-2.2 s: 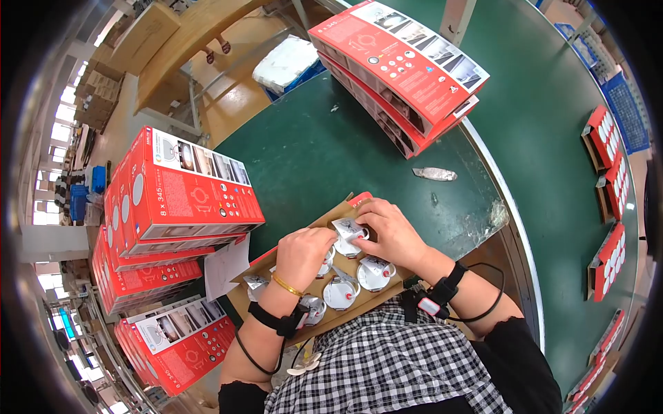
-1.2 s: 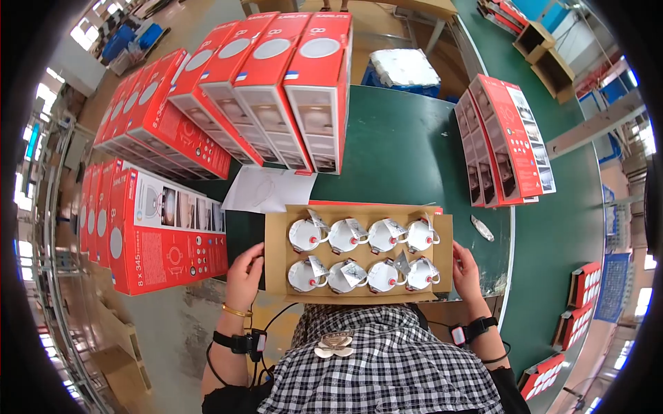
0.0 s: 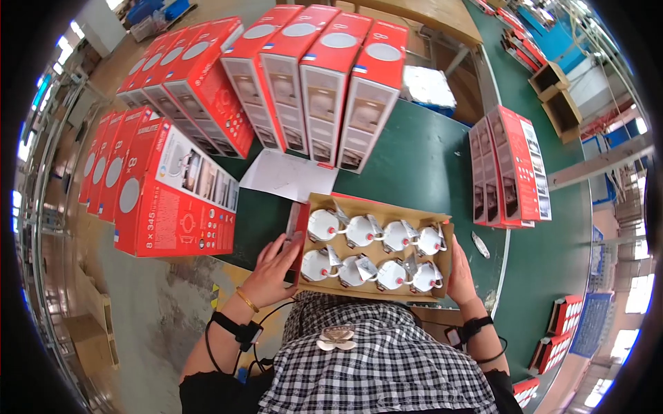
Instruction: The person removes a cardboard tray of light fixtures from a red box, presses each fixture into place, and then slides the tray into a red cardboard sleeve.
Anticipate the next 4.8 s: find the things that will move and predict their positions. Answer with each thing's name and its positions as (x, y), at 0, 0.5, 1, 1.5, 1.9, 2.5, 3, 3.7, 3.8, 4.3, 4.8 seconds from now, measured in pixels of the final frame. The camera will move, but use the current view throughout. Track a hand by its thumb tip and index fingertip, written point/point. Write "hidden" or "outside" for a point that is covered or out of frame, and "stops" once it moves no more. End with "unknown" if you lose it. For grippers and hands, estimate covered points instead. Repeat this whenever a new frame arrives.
red cardboard tray of eight white lights: (375, 252) (380, 249) (408, 210) (414, 231) (490, 276) (514, 287) (493, 304) (453, 321) (454, 321) (457, 320) (460, 317)
red Xanlite windowed box: (357, 199) (357, 199) (357, 199) (357, 199) (357, 199) (344, 232) (337, 225) (346, 246) (348, 248) (358, 260) (365, 249)
left hand: (294, 286)/(301, 243) (300, 290)/(295, 237) (309, 182)/(319, 195) (363, 182)/(341, 185) (440, 215)/(439, 225) (405, 301)/(419, 273) (396, 298)/(399, 280) (401, 326)/(395, 311) (402, 330)/(397, 315) (420, 339)/(415, 323) (426, 327)/(424, 308)
right hand: (442, 271)/(453, 236) (442, 250)/(449, 225) (456, 234)/(459, 217) (464, 269)/(457, 242) (504, 310)/(499, 291) (523, 335)/(519, 319) (510, 337)/(506, 323) (486, 341)/(477, 326) stops

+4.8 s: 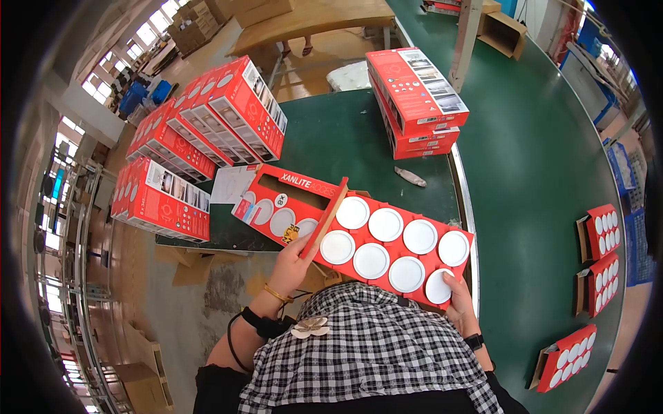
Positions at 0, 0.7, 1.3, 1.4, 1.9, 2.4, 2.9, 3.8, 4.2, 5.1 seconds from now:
red cardboard tray of eight white lights: (395, 249) (397, 250) (400, 256) (401, 256) (401, 256) (400, 256) (400, 251) (382, 248) (359, 225) (358, 221)
red Xanlite windowed box: (287, 209) (291, 216) (298, 229) (302, 228) (310, 233) (302, 230) (317, 230) (318, 225) (338, 225) (338, 224)
left hand: (317, 248)/(316, 233) (327, 248)/(327, 235) (342, 270)/(338, 242) (344, 265)/(336, 235) (358, 213)/(368, 211) (354, 213)/(350, 207) (377, 211)/(369, 207) (277, 199)/(263, 193) (292, 199)/(278, 186) (291, 197)/(281, 185)
right hand: (443, 275)/(439, 262) (447, 275)/(442, 264) (445, 275)/(442, 266) (445, 273)/(442, 263) (447, 274)/(445, 263) (447, 273)/(445, 263) (444, 270)/(441, 260) (415, 269)/(417, 262) (403, 254)/(410, 248) (418, 264)/(431, 244)

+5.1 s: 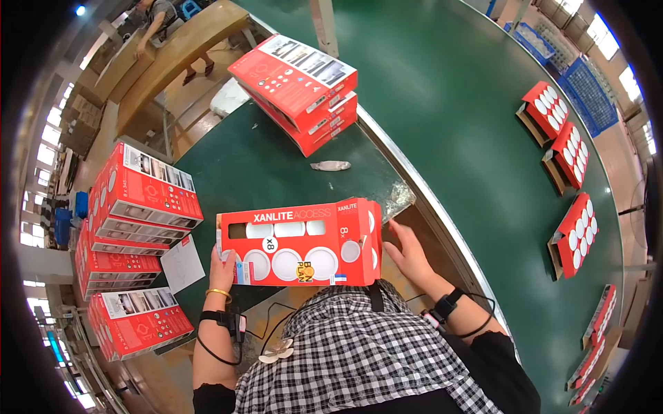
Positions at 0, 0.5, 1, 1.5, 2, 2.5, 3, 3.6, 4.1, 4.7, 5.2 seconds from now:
red cardboard tray of eight white lights: (302, 241) (298, 238) (296, 238) (315, 243) (313, 244) (327, 246) (172, 252) (155, 214) (129, 224) stops
red Xanlite windowed box: (290, 245) (293, 245) (290, 245) (282, 246) (278, 246) (288, 245) (198, 235) (188, 221) (173, 230) (181, 223) (175, 226)
white paper instruction leaflet: (181, 264) (181, 264) (181, 264) (181, 264) (181, 264) (181, 264) (181, 264) (177, 269) (188, 325) (173, 182) (127, 197)
left hand: (232, 251)/(218, 243) (236, 251)/(220, 243) (284, 234)/(272, 215) (324, 237)/(331, 233) (324, 236)/(326, 235) (280, 228)/(292, 210) (144, 192)/(160, 159) (210, 274)/(193, 266) (194, 326)/(189, 312) (180, 235)/(158, 224) (168, 246)/(165, 236)
right hand: (382, 247)/(384, 222) (366, 254)/(367, 228) (366, 250)/(370, 218) (357, 232)/(348, 215) (370, 257)/(365, 232) (367, 248)/(347, 230) (221, 235)/(189, 221) (168, 200)/(151, 186) (214, 315)/(188, 294) (223, 192)/(220, 180) (147, 195)/(128, 185)

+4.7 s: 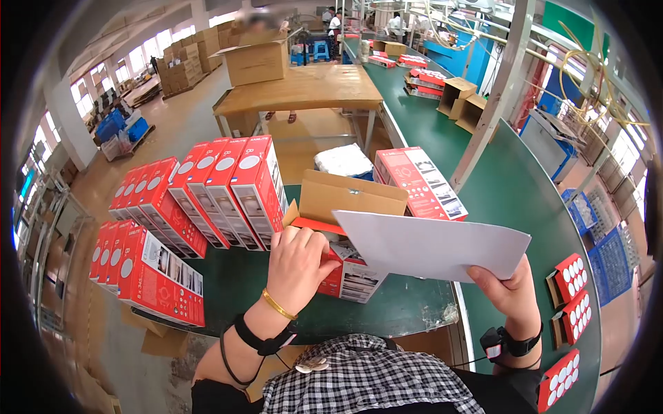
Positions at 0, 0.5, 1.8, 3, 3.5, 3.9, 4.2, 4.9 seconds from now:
red Xanlite windowed box: (347, 259) (341, 257) (334, 266) (342, 267) (329, 266) (326, 271) stops
white paper instruction leaflet: (433, 246) (392, 229) (347, 220) (386, 219) (374, 230) (359, 221) (371, 209) (354, 212)
left hand: (333, 265)/(326, 245) (318, 266)/(323, 258) (307, 269)/(328, 259) (330, 265)/(316, 253) (327, 257)/(330, 194) (327, 258)/(330, 191) (324, 255)/(319, 190) (306, 235)/(300, 227)
right hand: (468, 271)/(468, 264) (440, 249)/(436, 236) (395, 209)/(395, 200) (443, 226)/(449, 222) (435, 233)/(426, 219) (400, 218)/(410, 211) (405, 199)/(429, 192) (390, 206)/(411, 197)

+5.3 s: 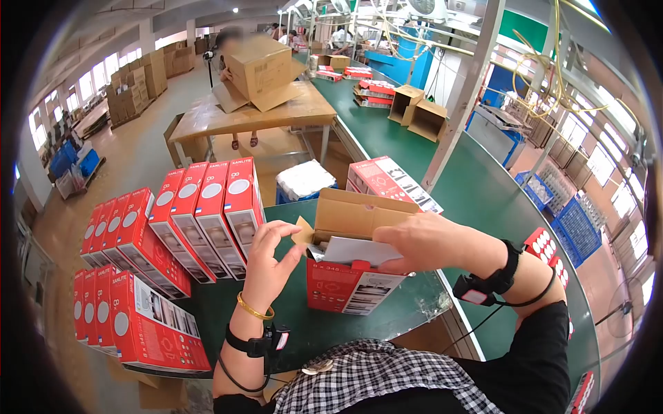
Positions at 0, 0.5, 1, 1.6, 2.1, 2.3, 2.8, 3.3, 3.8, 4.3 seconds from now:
red cardboard tray of eight white lights: (327, 240) (327, 240) (337, 249) (358, 246) (358, 254) (361, 252) (366, 263) (376, 261) hidden hidden
red Xanlite windowed box: (352, 277) (352, 274) (350, 276) (359, 274) (364, 278) (368, 279) (367, 283) (386, 274) (391, 277) (392, 275)
left hand: (305, 250)/(299, 233) (315, 247)/(316, 242) (319, 238)/(316, 234) (318, 269)/(320, 259) (315, 251)/(318, 242) (326, 260)/(329, 252) (330, 252)/(330, 237) (334, 254)/(339, 248) (337, 268)/(338, 260) (356, 271)/(360, 252)
right hand: (385, 261)/(394, 252) (379, 259)/(380, 254) (366, 267)/(360, 264) (391, 252)/(381, 239) (388, 230)/(395, 228) (389, 227)/(394, 225) (437, 212)/(428, 203) (412, 253)/(395, 231) (427, 261)/(410, 247) (420, 263)/(414, 243)

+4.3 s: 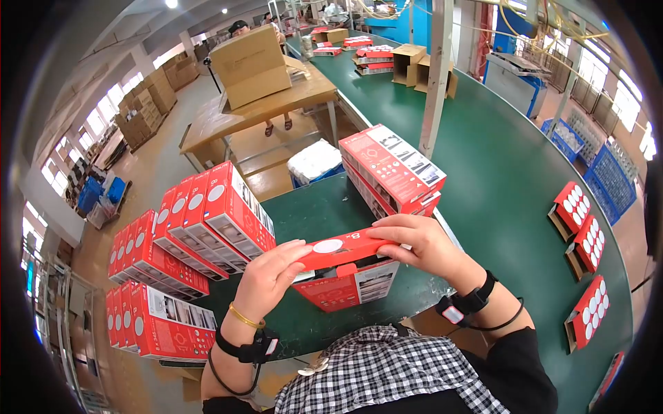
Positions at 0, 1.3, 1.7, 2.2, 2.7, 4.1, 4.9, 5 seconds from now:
left hand: (304, 269)/(306, 248) (305, 278)/(311, 259) (312, 291)/(317, 267) (312, 292)/(315, 269) (311, 291)/(315, 269) (341, 279)/(328, 267) (334, 288)/(327, 285) (338, 286)/(330, 284)
right hand: (382, 254)/(370, 232) (395, 262)/(387, 243) (387, 274)/(378, 258) (361, 290)/(341, 279) (355, 285)/(350, 276) (364, 273)/(365, 237) (367, 279)/(348, 248) (371, 279)/(348, 248)

